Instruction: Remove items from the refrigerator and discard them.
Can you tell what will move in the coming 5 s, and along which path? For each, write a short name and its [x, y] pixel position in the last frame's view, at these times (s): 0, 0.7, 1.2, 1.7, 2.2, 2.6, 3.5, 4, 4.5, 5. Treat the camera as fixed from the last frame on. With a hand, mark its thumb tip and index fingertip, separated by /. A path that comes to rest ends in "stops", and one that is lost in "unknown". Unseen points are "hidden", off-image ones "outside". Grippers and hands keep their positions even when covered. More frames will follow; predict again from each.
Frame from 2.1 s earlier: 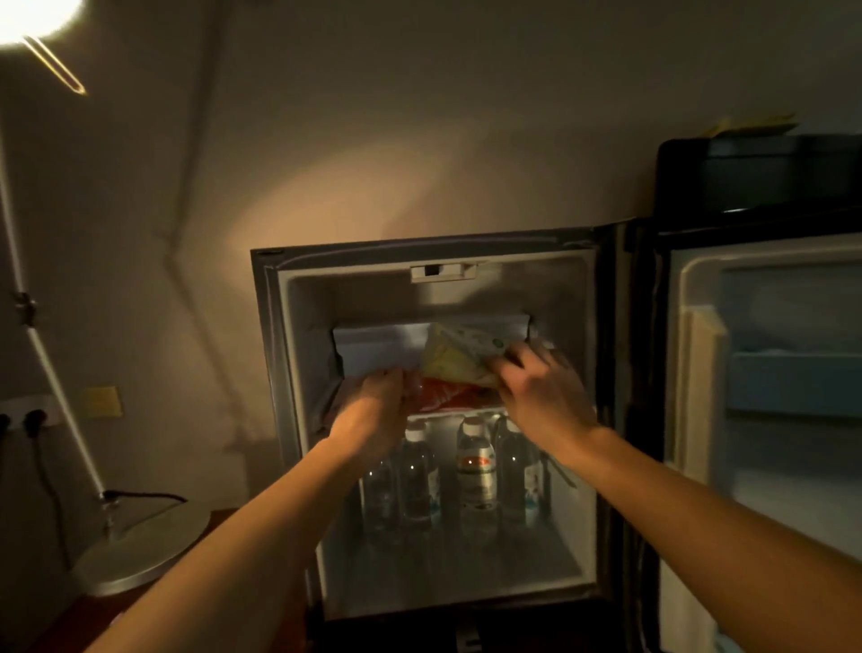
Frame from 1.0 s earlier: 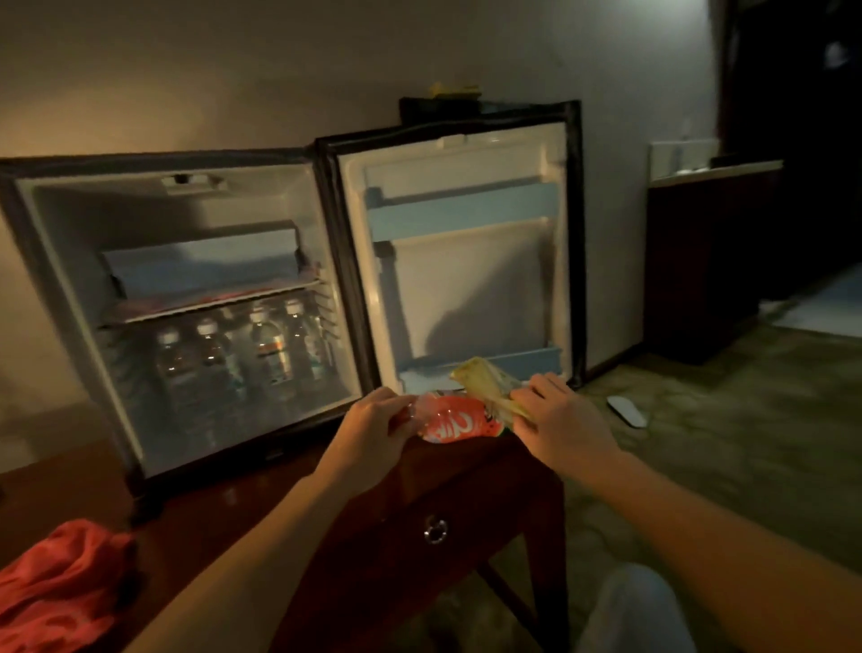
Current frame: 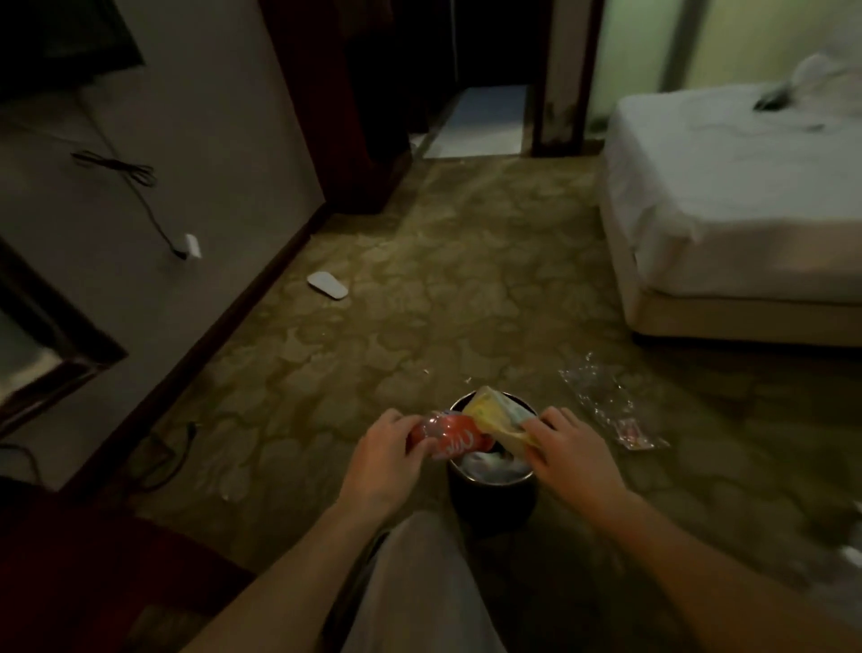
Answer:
crushed red-label cola bottle: [451, 435] [466, 445] [458, 442] stops
yellow packet: [500, 417] [495, 440] [489, 423] stops
left hand: [436, 439]/[429, 418] [459, 423]/[452, 405] [423, 439]/[416, 418] [297, 478]/[279, 438] outside unknown
right hand: [521, 459]/[518, 435] [494, 439]/[493, 412] [458, 438]/[453, 419] [322, 467]/[323, 420] outside unknown

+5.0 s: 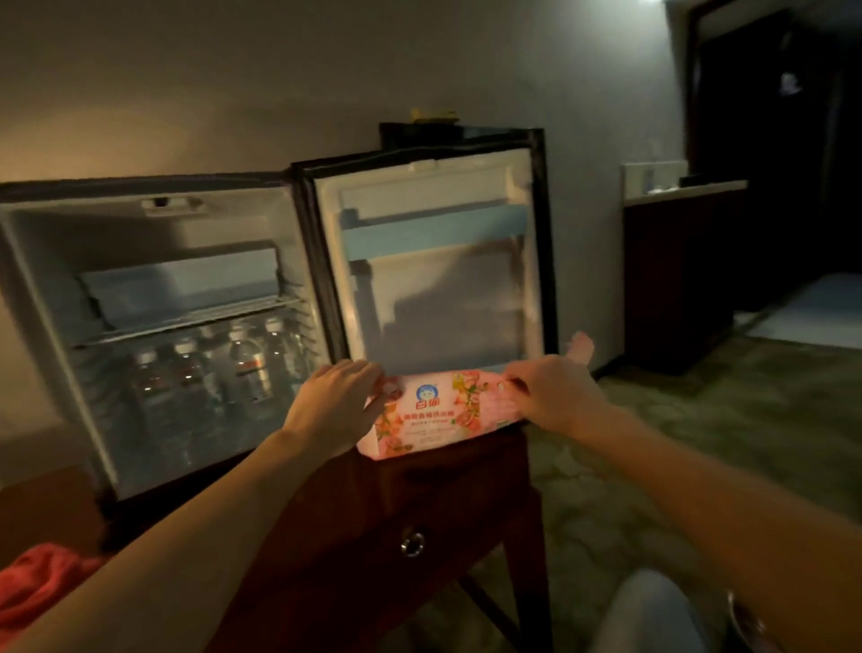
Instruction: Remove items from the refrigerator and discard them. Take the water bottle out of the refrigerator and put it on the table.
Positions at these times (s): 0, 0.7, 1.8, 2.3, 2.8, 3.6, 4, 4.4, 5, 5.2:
pink and white plastic wrapper: [451, 408] [759, 491] [813, 604] [824, 609] [842, 593] hidden hidden hidden hidden hidden
left hand: [393, 389]/[378, 389] [688, 477]/[677, 472] [743, 605]/[746, 597] [727, 586]/[729, 579] [672, 526]/[666, 513] [384, 422]/[377, 404] [250, 428]/[244, 404] [220, 434]/[217, 417] [207, 439]/[206, 416] [186, 444]/[189, 421]
right hand: [511, 381]/[514, 391] [818, 507]/[825, 519] outside/[814, 652] [786, 611]/[788, 616] [706, 531]/[709, 533] [411, 395]/[413, 364] [316, 382]/[328, 369] [322, 386]/[336, 374] [264, 415]/[275, 385] [247, 411]/[255, 376]

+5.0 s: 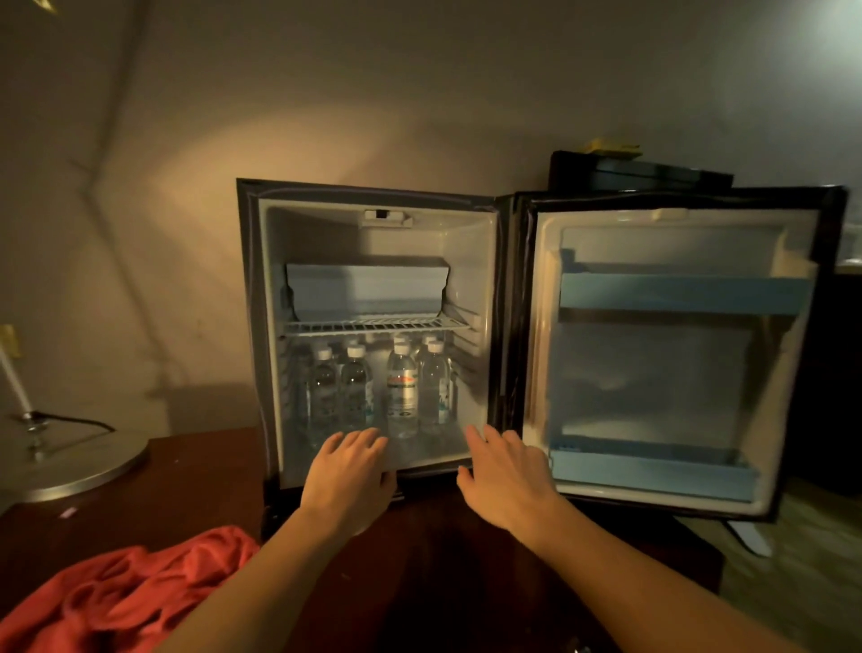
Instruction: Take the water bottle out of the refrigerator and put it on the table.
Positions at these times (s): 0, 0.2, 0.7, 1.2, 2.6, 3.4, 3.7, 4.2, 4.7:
clear water bottle: [323, 390] [323, 390] [323, 390] [327, 378] [64, 489] outside outside outside outside
clear water bottle with pale label: [356, 386] [356, 386] [356, 386] [358, 378] [180, 451] outside outside stops
left hand: [394, 465]/[391, 438] [373, 464]/[374, 437] [348, 434]/[337, 413] [350, 390]/[318, 360] [94, 473]/[49, 455] outside outside outside [324, 459]/[297, 440]
right hand: [458, 460]/[466, 426] [437, 447]/[444, 410] [392, 419]/[399, 389] [353, 379]/[360, 353] [165, 458]/[186, 420] outside outside [68, 528]/[86, 469] [354, 439]/[354, 419]

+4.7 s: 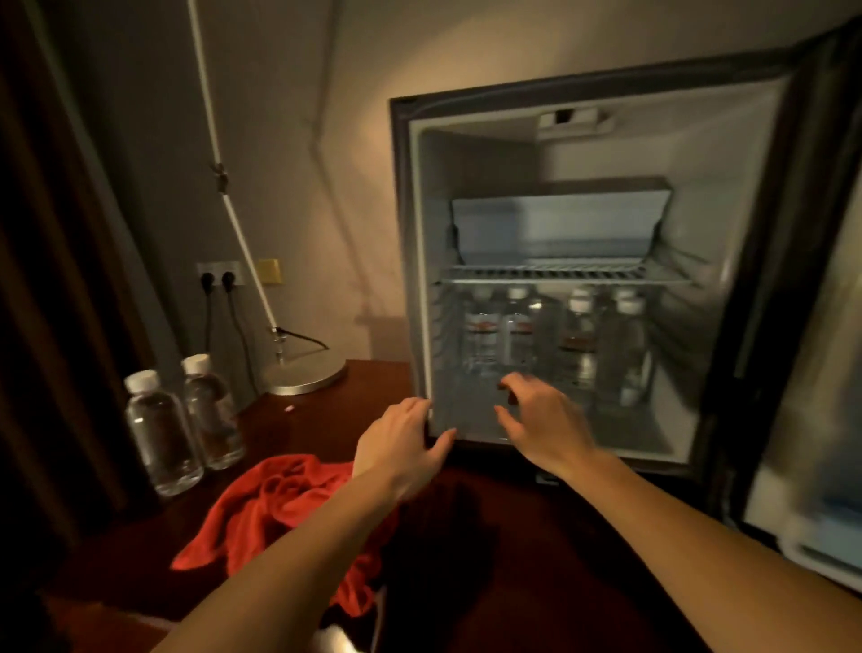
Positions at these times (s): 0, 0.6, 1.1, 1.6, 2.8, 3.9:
water bottle with red and white label: [578, 350] [565, 353] [561, 361] [461, 383] [78, 503] [76, 497]
clear water bottle with pale label: [626, 353] [615, 345] [612, 353] [519, 391] [149, 473] [146, 471]
left hand: [456, 425]/[435, 396] [584, 370]/[559, 309] [586, 361]/[559, 320] [490, 397]/[453, 360] [102, 502]/[48, 467] [399, 456]/[368, 441]
right hand: [495, 408]/[500, 384] [598, 327]/[631, 310] [597, 344]/[616, 329] [482, 390]/[510, 346] [91, 488]/[132, 431] [464, 425]/[483, 385]

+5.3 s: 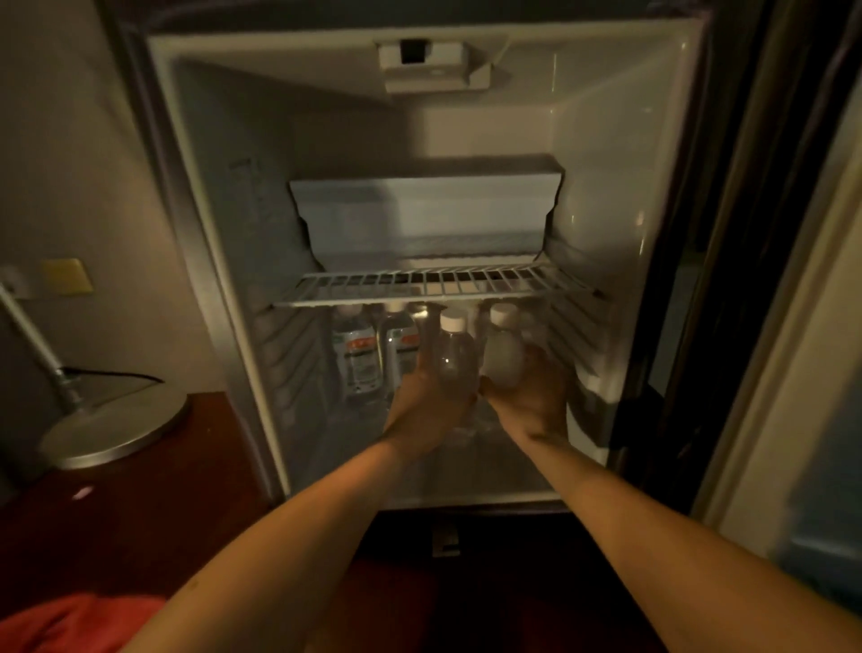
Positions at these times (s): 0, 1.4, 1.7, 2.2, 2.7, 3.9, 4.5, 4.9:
plain clear water bottle: [454, 368] outside outside [5, 508] stops
plain clear water bottle: [504, 361] [75, 482] [77, 471] [87, 465] stops
water bottle with red and white label: [357, 354] [357, 354] [357, 354] [357, 354] [357, 354] [365, 355] [341, 421] [101, 496]
water bottle with red and white label: [401, 350] [401, 350] [401, 350] [401, 350] [401, 350] [403, 351] [400, 416] [206, 502]
left hand: [477, 377]/[445, 337] [53, 516]/outside [54, 514]/outside [78, 570]/[34, 572] [386, 501]/[349, 476] [384, 382]/[344, 355] [368, 483]/[325, 456] [143, 563]/[94, 532]
right hand: [473, 362]/[498, 355] [60, 500]/[109, 446] [57, 494]/[102, 438] [131, 554]/[152, 484] [409, 490]/[416, 436] [385, 383]/[392, 359] [379, 468]/[383, 432] [197, 556]/[251, 464]

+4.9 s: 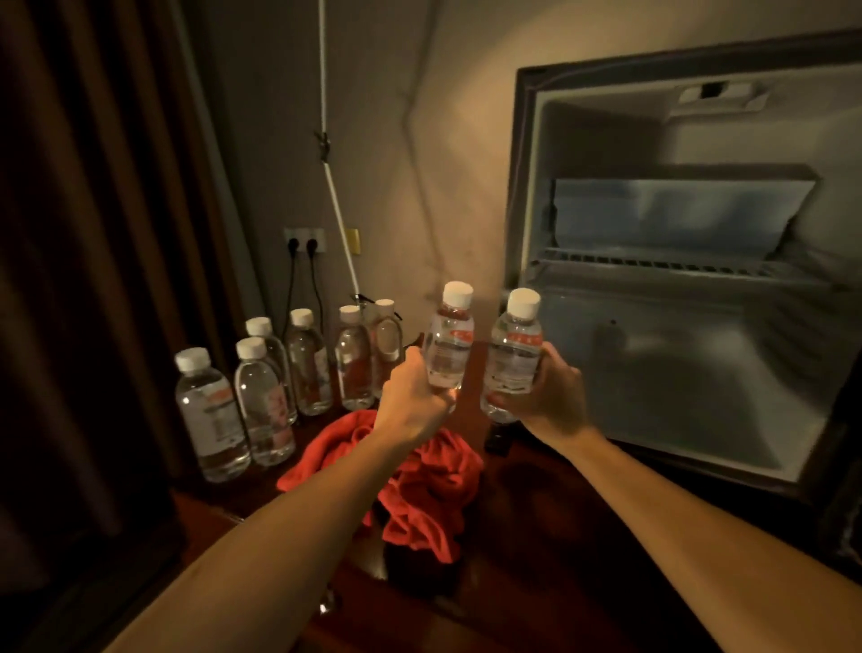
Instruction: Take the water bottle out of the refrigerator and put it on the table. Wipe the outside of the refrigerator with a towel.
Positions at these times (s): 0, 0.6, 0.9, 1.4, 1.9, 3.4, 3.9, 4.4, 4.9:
water bottle with red and white label: [448, 343] [336, 366] [320, 374] [326, 381] [326, 381] [326, 381] hidden hidden hidden
water bottle with red and white label: [513, 355] [408, 361] [388, 363] [385, 372] [385, 372] [385, 372] [385, 372] hidden hidden
left hand: [454, 390]/[433, 366] [348, 404]/[323, 390] [347, 410]/[307, 400] [354, 416]/[320, 431] [497, 436]/[466, 407] [638, 390]/[610, 368] outside outside outside
right hand: [484, 396]/[517, 356] [390, 391]/[411, 366] [373, 405]/[393, 378] [379, 413]/[397, 401] [542, 433]/[554, 408] [715, 405]/[736, 384] outside unknown

